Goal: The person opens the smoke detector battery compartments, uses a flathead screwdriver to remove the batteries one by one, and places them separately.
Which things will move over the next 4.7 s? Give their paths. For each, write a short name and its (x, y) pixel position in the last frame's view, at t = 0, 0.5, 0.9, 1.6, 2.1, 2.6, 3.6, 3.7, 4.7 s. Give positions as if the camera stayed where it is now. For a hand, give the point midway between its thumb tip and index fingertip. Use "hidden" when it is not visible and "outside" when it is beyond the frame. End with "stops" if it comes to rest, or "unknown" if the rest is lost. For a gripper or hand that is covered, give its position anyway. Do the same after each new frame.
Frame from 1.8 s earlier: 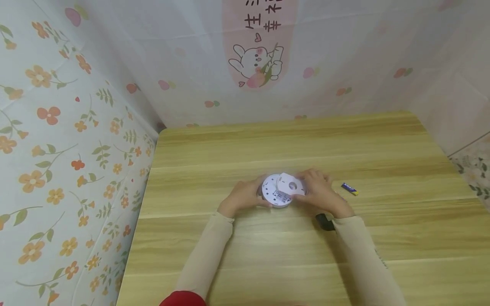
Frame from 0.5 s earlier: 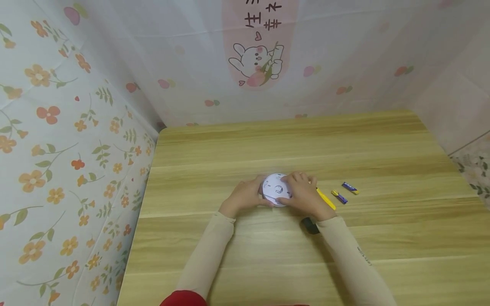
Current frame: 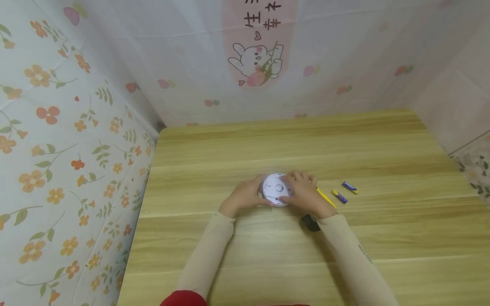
left hand: (275, 190) (272, 184) (272, 185) (271, 185) (270, 183) (271, 180) (276, 190) stops
right hand: (283, 189) (283, 188) (288, 182) (292, 184) (291, 184) (286, 187) (288, 192) stops

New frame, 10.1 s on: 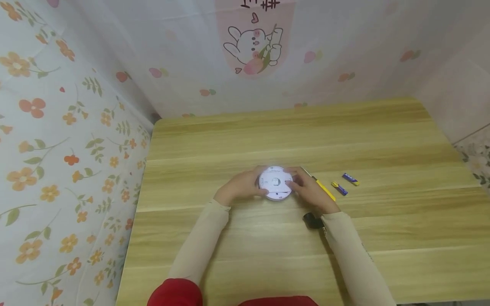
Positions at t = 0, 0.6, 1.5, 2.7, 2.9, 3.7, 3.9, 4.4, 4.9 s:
white round smoke detector: (275, 183) (275, 183) (275, 183) (275, 182) (276, 181) (273, 172) (272, 173) (271, 179) (270, 182)
left hand: (271, 180) (271, 181) (271, 182) (269, 177) (269, 175) (264, 173) (261, 175) (262, 180) (260, 186)

